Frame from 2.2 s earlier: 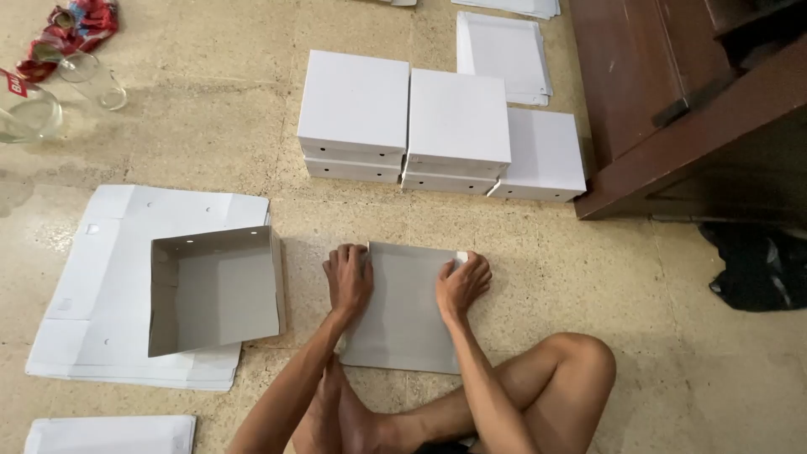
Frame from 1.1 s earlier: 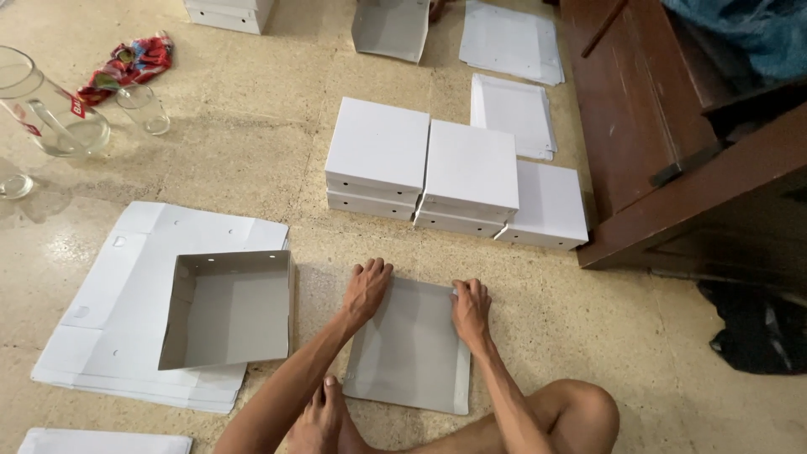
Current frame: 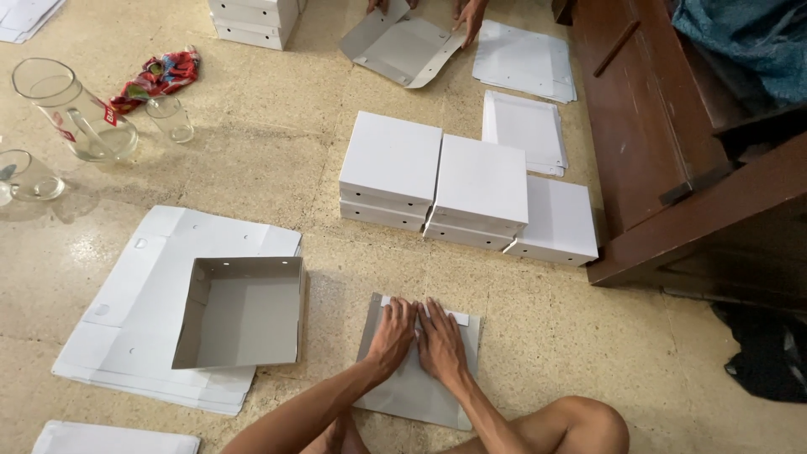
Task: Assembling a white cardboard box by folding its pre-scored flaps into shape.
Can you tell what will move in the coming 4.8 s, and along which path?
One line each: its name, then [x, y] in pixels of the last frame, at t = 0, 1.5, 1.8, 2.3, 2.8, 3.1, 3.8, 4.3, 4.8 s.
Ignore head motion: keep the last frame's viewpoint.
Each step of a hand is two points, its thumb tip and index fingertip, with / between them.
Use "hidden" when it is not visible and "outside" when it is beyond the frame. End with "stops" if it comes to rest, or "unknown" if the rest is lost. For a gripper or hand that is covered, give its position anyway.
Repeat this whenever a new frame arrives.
shallow white cardboard box lid with grey inside: [417, 362] [425, 358] [426, 357] [426, 368] [428, 366] stops
left hand: [406, 325]/[407, 300] [405, 330]/[416, 303] [399, 328]/[402, 301] [382, 358]/[377, 339] [354, 409]/[333, 385] [354, 408]/[334, 384] [357, 395]/[336, 381] [382, 375]/[385, 365] [402, 313]/[397, 298]
right hand: [419, 332]/[422, 306] [414, 330]/[428, 301] [411, 327]/[418, 298] [400, 330]/[400, 304] [387, 334]/[385, 313] [389, 334]/[387, 313] [390, 337]/[387, 313] [440, 349]/[437, 326] [481, 325]/[485, 316]

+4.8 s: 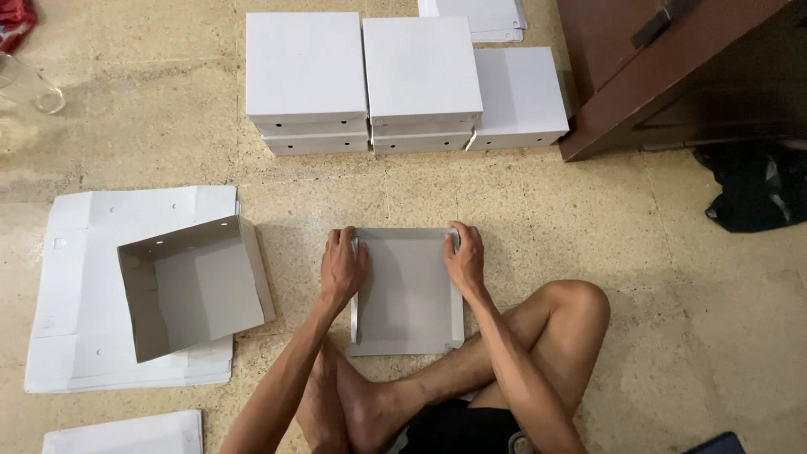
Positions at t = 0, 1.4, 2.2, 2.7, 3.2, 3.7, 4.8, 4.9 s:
shallow white cardboard box lid with grey inside: [406, 291] [388, 286] [386, 292] [392, 291] [393, 291] [387, 289] [389, 278] [395, 271]
left hand: [360, 247]/[352, 232] [338, 237]/[340, 232] [344, 268]/[352, 243] [357, 268]/[357, 241] [352, 266]/[335, 245] [334, 252]/[330, 243] [330, 240]/[334, 234] [328, 251]/[328, 251]
right hand: [447, 237]/[450, 226] [429, 231]/[419, 218] [383, 265]/[396, 237] [409, 267]/[418, 237] [412, 264]/[410, 245] [409, 263]/[395, 241] [407, 250]/[421, 218] [404, 242]/[421, 210]

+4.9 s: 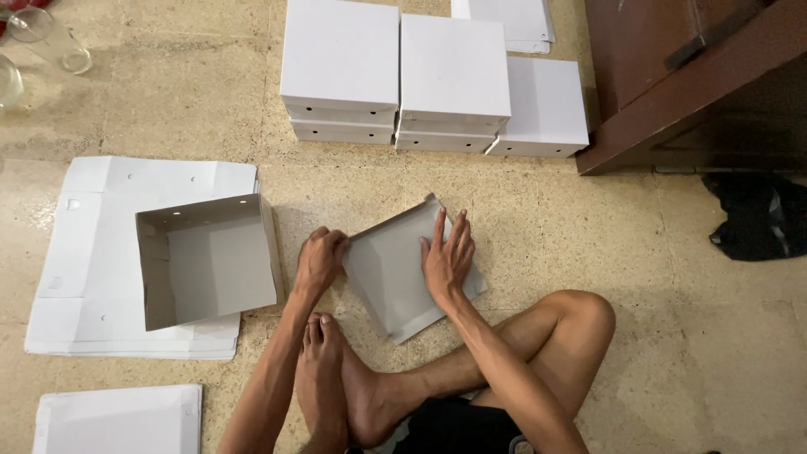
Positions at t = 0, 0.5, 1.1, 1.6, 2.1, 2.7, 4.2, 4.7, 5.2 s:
shallow white cardboard box lid with grey inside: [411, 267] [405, 278] [406, 285] [406, 286] [408, 291] [405, 291] [427, 268] [413, 279] [410, 285]
left hand: [347, 241]/[346, 242] [358, 278]/[341, 266] [356, 251]/[357, 232] [358, 234]/[358, 229] [357, 244]/[362, 247] [376, 265]/[386, 243] [365, 293]/[356, 297] [364, 240]/[360, 214] [367, 232]/[372, 225]
right hand: [422, 240]/[443, 210] [388, 244]/[412, 215] [432, 243]/[449, 222] [441, 234]/[438, 229] [445, 244]/[441, 239] [410, 264]/[406, 245] [397, 208]/[394, 206] [389, 229]/[386, 211] [454, 242]/[450, 228]

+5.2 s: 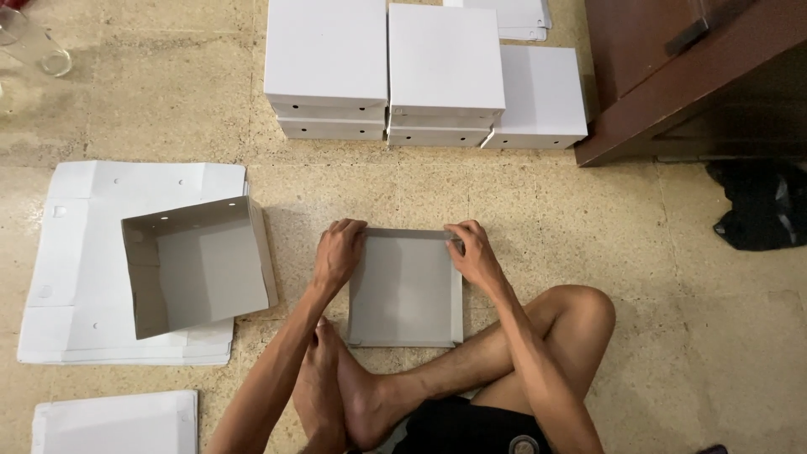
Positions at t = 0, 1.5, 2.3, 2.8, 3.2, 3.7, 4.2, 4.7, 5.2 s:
shallow white cardboard box lid with grey inside: [406, 288] [401, 296] [405, 293] [403, 294] [404, 293] [404, 282] [407, 271] [393, 259] [388, 257]
left hand: [361, 234]/[366, 226] [361, 280]/[372, 250] [366, 256]/[359, 236] [368, 248]/[355, 247] [365, 243]/[350, 238] [372, 242]/[366, 231] [377, 268]/[375, 253] [360, 296]/[340, 273] [354, 311]/[337, 278]
right hand: [451, 242]/[446, 227] [424, 274]/[422, 249] [444, 255]/[444, 237] [446, 251]/[450, 234] [448, 251]/[453, 232] [452, 242]/[449, 232] [471, 268]/[472, 273] [449, 285]/[454, 292] [436, 290]/[443, 296]

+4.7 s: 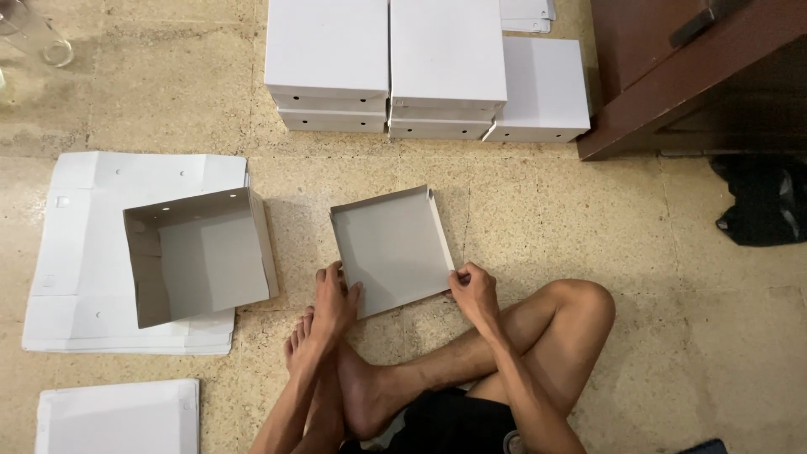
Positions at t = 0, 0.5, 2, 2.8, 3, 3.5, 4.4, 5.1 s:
shallow white cardboard box lid with grey inside: [392, 251] [387, 249] [378, 231] [372, 229] [369, 231] [365, 225] [364, 229] [359, 229]
left hand: [359, 287]/[339, 264] [353, 302]/[337, 269] [424, 283]/[425, 279] [423, 276]/[421, 278] [419, 278]/[418, 278] [414, 273]/[417, 270] [413, 277]/[419, 270] [411, 274]/[410, 272]
right hand: [449, 277]/[453, 283] [435, 282]/[442, 287] [426, 267]/[430, 279] [429, 266]/[429, 278] [426, 270]/[426, 280] [425, 264]/[422, 271] [424, 268]/[419, 275] [417, 272]/[414, 279]

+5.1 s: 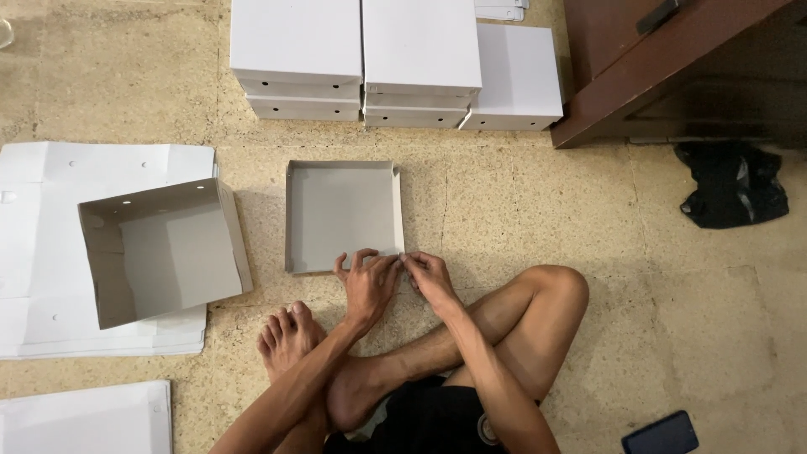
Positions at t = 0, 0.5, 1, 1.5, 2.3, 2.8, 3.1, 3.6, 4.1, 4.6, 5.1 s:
shallow white cardboard box lid with grey inside: [344, 217] [343, 217] [346, 217] [347, 217] [352, 220] [357, 226] [356, 225] [369, 236] stops
left hand: [397, 262]/[396, 260] [396, 261]/[397, 260] [396, 265]/[402, 259] [396, 267]/[402, 259] [396, 269]/[402, 267] [405, 270]/[407, 262] [402, 267]/[405, 262] [341, 257]/[334, 250] [329, 290]/[316, 299] stops
right hand: [403, 260]/[400, 267] [403, 257]/[402, 267] [405, 257]/[402, 266] [404, 258]/[402, 267] [405, 266]/[408, 274] [413, 271]/[414, 275] [411, 272]/[414, 275] [424, 279]/[431, 295] stops

